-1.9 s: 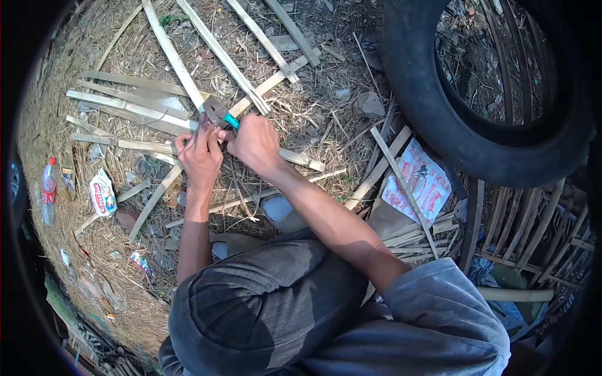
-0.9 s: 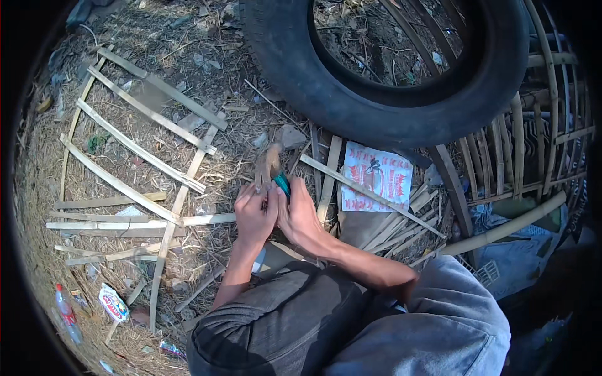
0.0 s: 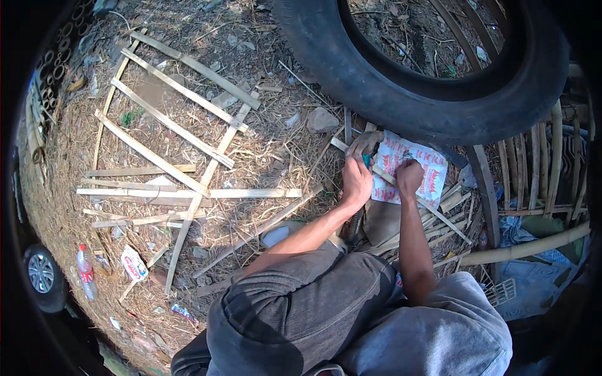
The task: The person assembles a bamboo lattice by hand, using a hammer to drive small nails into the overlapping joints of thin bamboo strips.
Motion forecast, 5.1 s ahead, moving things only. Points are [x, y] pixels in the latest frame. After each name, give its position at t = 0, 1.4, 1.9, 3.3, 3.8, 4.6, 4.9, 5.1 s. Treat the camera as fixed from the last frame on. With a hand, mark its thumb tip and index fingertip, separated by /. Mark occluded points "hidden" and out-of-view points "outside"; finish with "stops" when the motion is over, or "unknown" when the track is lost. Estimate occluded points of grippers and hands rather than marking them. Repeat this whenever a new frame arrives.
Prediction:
claw hammer with teal and black handle: [365, 161] [192, 209] [179, 203] [218, 194] [221, 191] [205, 198] stops
long pale bamboo strip: [149, 155] [149, 155] [149, 155] hidden hidden [151, 152] [137, 158] [145, 146]
left hand: [360, 156]/[360, 159] [185, 226]/[190, 212] [171, 207]/[181, 195] [166, 200]/[171, 193] [165, 196]/[170, 191] [183, 203]/[191, 196] stops
right hand: [404, 161]/[406, 160] [167, 270]/[159, 257] [169, 243]/[162, 241] [207, 185]/[211, 180] [208, 178]/[214, 173] [194, 165]/[199, 163] [167, 147]/[174, 145] [207, 185]/[210, 182]

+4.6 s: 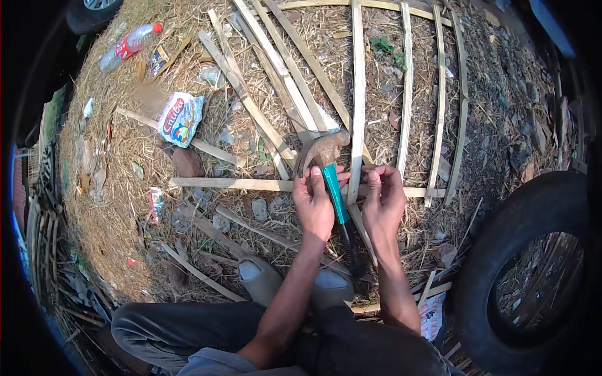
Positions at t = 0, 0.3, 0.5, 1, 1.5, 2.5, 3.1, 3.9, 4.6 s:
claw hammer with teal and black handle: [335, 193] [332, 193] [336, 193] [338, 181] [350, 186] [397, 184] [400, 185] [396, 184] [405, 189]
long pale bamboo strip: [359, 99] [352, 85] [357, 83] [355, 91] stops
small metal nail: hidden hidden hidden hidden hidden [367, 190] [369, 196] [356, 189] [355, 180]
left hand: [314, 166]/[324, 170] [315, 165]/[320, 171] [319, 169]/[321, 171] [318, 160]/[323, 162] [330, 159]/[334, 163] [356, 207]/[366, 188] [354, 199]/[364, 194] [349, 197]/[350, 180] [350, 182]/[352, 177]
right hand: [373, 169]/[374, 171] [396, 138]/[395, 141] [351, 188]/[354, 189] [350, 188]/[352, 185] [367, 197]/[365, 199] [367, 196]/[372, 196] [367, 204]/[373, 200] [360, 199]/[370, 194] [394, 203]/[412, 191]

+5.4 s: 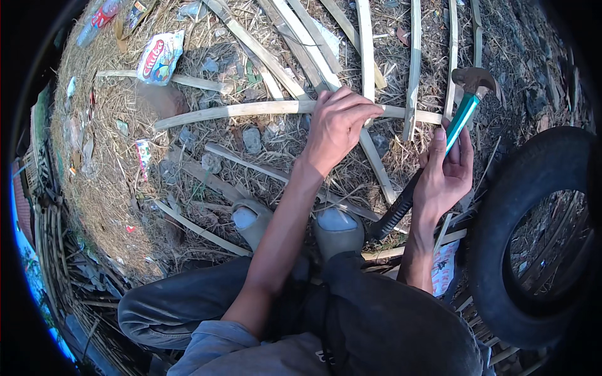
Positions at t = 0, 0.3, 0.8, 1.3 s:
claw hammer with teal and black handle: [456, 127] [448, 133] [409, 158] [397, 161]
left hand: [368, 115]/[376, 113] [370, 111]/[374, 101] [364, 104]/[365, 97] [362, 105]/[361, 92]
right hand: [441, 132]/[457, 122] [431, 142]/[439, 131] [406, 165]/[393, 168] [389, 167]/[385, 180]

